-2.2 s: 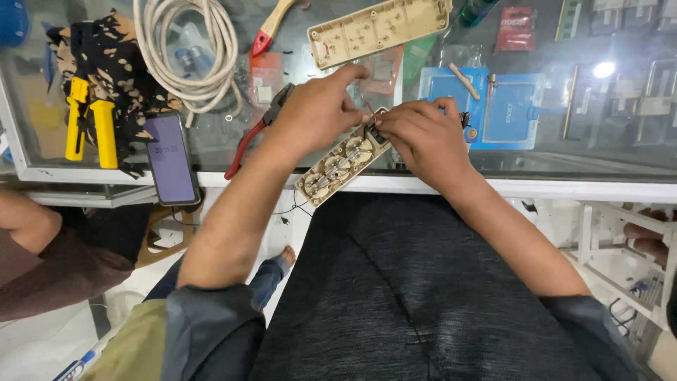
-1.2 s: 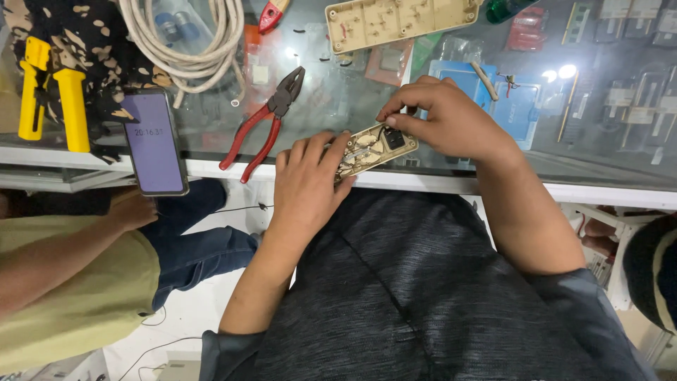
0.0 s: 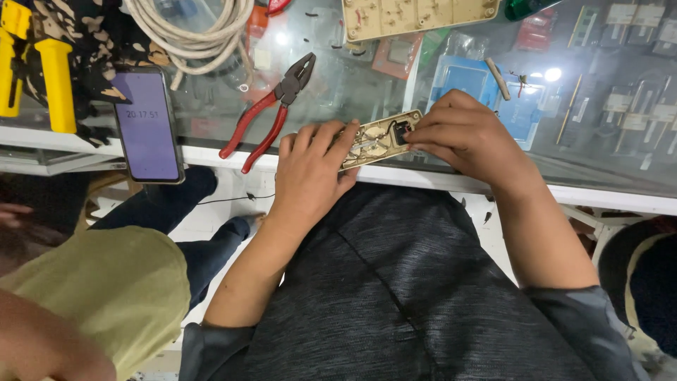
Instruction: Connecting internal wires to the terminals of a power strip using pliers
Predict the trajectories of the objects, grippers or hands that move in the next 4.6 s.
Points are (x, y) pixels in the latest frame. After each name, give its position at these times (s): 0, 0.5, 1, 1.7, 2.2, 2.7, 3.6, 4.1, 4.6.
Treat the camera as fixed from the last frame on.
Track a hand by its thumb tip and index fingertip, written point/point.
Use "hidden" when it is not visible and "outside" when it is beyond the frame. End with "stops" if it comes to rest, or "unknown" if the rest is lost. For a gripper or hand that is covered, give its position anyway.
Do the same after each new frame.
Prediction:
open beige power strip base: (368, 144) (367, 140) (360, 140) (354, 137) (354, 136) (358, 136) (356, 142) (359, 138) (353, 141)
left hand: (352, 166)/(356, 124) (354, 163)/(353, 122) (367, 161)/(355, 126) (374, 142)/(377, 139) (373, 140)/(378, 138) (370, 141)/(374, 136) (352, 164)/(350, 135) stops
right hand: (408, 141)/(405, 141) (389, 137)/(389, 138) (387, 136)/(384, 140) (388, 135)/(387, 140) (393, 131)/(387, 141) (390, 134)/(388, 142) (380, 143)/(380, 143) (393, 140)/(384, 141) (381, 143)/(376, 149)

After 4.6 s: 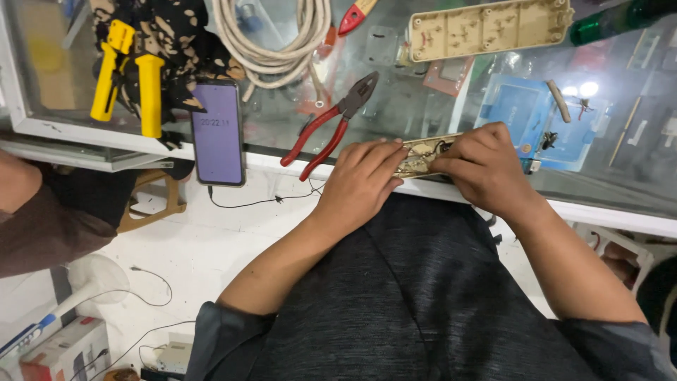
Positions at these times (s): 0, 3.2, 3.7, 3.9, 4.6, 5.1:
open beige power strip base: (410, 158) (428, 147) (422, 141) stops
left hand: (406, 178)/(409, 148) (413, 171)/(416, 130) (414, 166)/(418, 125) stops
right hand: (438, 161)/(432, 166) outside (479, 137)/(467, 128) (461, 142)/(457, 145) (446, 138)/(448, 141) (448, 139)/(446, 150)

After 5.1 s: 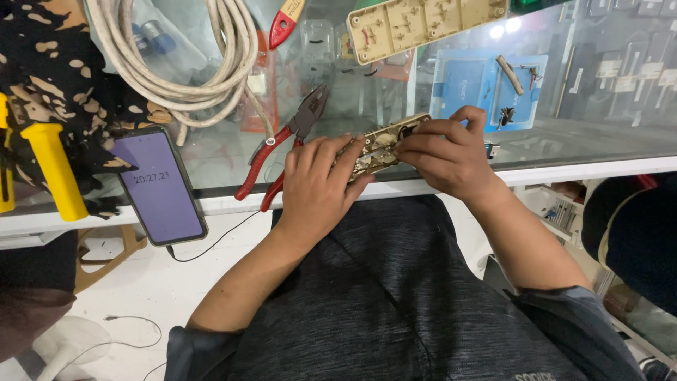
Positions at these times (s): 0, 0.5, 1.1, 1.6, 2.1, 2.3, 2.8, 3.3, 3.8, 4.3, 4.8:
short red wire: hidden hidden hidden (414, 143) (416, 141) (418, 140) (422, 136) (427, 132) (433, 142) hidden hidden
left hand: (372, 173)/(363, 138) (368, 174)/(363, 140) (381, 159)/(382, 158) (369, 129)/(367, 121) (410, 152)/(412, 136) (411, 143)/(416, 134) (425, 118)/(424, 118) (415, 124)/(408, 130) (423, 145)/(422, 146) (415, 128)/(412, 131) (413, 126)/(406, 129)
right hand: (399, 147)/(400, 156) (395, 148)/(392, 153) (394, 151)/(397, 151) (497, 121)/(478, 116) (418, 153)/(421, 115) (414, 163)/(422, 118) (419, 157)/(423, 126) (421, 159)/(422, 119) (419, 158)/(425, 121) (428, 142)/(430, 135) (417, 129)/(434, 133)

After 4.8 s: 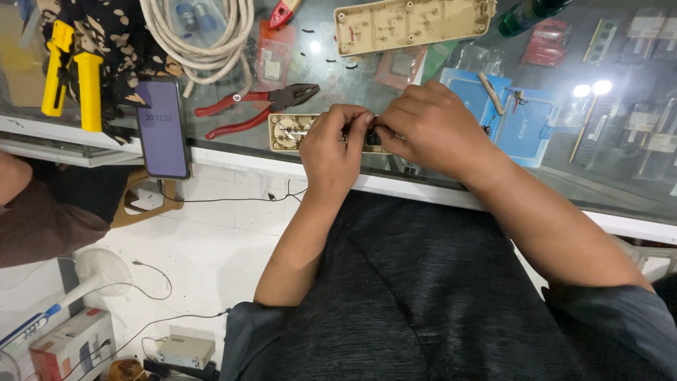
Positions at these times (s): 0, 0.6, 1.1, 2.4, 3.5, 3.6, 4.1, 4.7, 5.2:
open beige power strip base: (330, 133) (333, 135) (334, 136) (317, 96) (296, 108) (296, 109) (299, 110) (295, 112) (277, 125)
red-handled pliers: (262, 106) (262, 106) (258, 104) (300, 158) (321, 202) (322, 200) (327, 195) (316, 191) (303, 203)
short red wire: hidden hidden hidden (364, 121) (320, 142) (320, 143) (322, 140) (318, 142) (293, 160)
left hand: (367, 114)/(362, 117) (374, 121)/(373, 119) (251, 145)/(235, 98) (288, 183)/(300, 179) (308, 241)/(331, 203) (314, 240)/(335, 200) (321, 236)/(341, 201) (298, 228)/(319, 203) (286, 233)/(311, 213)
right hand: (380, 122)/(395, 129) (377, 137)/(376, 121) (392, 131)/(378, 134) (373, 124)/(371, 118) (324, 141)/(324, 136) (324, 138)/(324, 136) (324, 135)/(329, 134) (317, 127)/(332, 139) (296, 118)/(300, 138)

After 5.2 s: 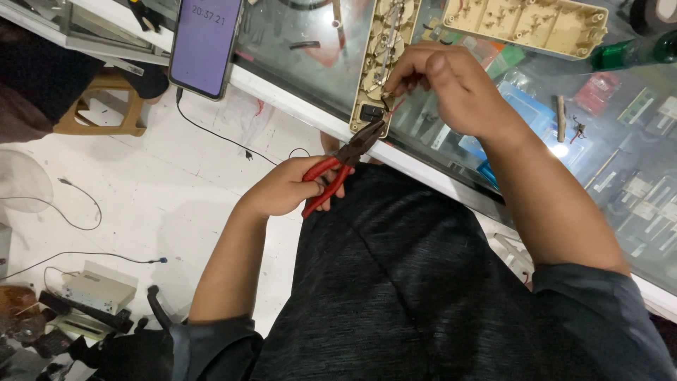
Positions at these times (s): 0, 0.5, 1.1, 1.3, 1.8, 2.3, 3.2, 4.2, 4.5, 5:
open beige power strip base: (385, 64) (378, 58) (376, 61) (377, 60) (376, 66) (371, 63) (374, 57) (391, 10) (402, 10) (415, 45)
red-handled pliers: (343, 163) (335, 163) (331, 163) (333, 168) (340, 162) (331, 164) (334, 162) (319, 187) (309, 179) (313, 104)
short red wire: (387, 109) (377, 109) (372, 113) (372, 112) (370, 113) (365, 112) (366, 110) (360, 23) (364, 41) (379, 63)
left hand: (318, 188)/(350, 176) (312, 186)/(344, 173) (308, 190)/(344, 174) (310, 198)/(347, 178) (316, 195)/(337, 185) (303, 189)/(315, 152) (304, 194)/(320, 147) (261, 221)/(314, 174) (310, 209)/(312, 174) (297, 132)/(303, 89)
right hand: (433, 60)/(388, 90) (476, 34)/(391, 109) (374, 112)/(361, 110) (375, 111)/(361, 108) (366, 107)/(359, 104) (360, 102)/(351, 102) (364, 106)/(355, 102) outside (362, 15)/(359, 23) (394, 96)/(389, 97)

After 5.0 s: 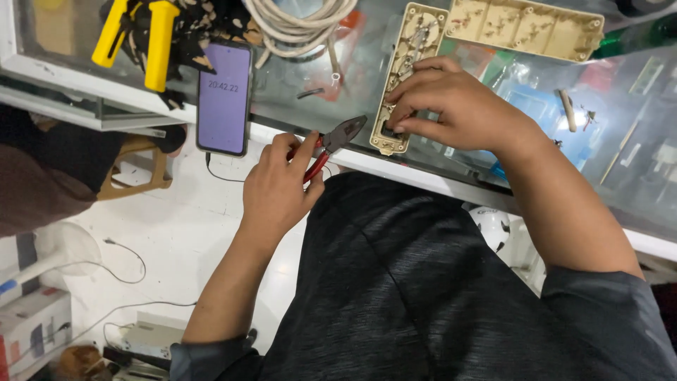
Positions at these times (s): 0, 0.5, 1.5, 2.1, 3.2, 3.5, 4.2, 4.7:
red-handled pliers: (325, 147) (338, 114) hidden (337, 112) (337, 112) (337, 112) (337, 112) (338, 120)
short red wire: (378, 101) (395, 116) (409, 123) (390, 166) (469, 130) (469, 130) (469, 130) hidden
left hand: (315, 173)/(313, 135) (329, 141)/(326, 101) (403, 116)/(399, 117) (384, 173)/(387, 160) (395, 154)/(398, 122) (394, 156)/(399, 122) (395, 156)/(402, 124) (316, 163)/(320, 107)
right hand: (398, 128)/(393, 129) (423, 137)/(424, 118) (376, 151)/(417, 110) (384, 180)/(390, 170) (419, 150)/(415, 122) (416, 155)/(409, 147) (428, 157)/(417, 143) (372, 172)/(419, 101)

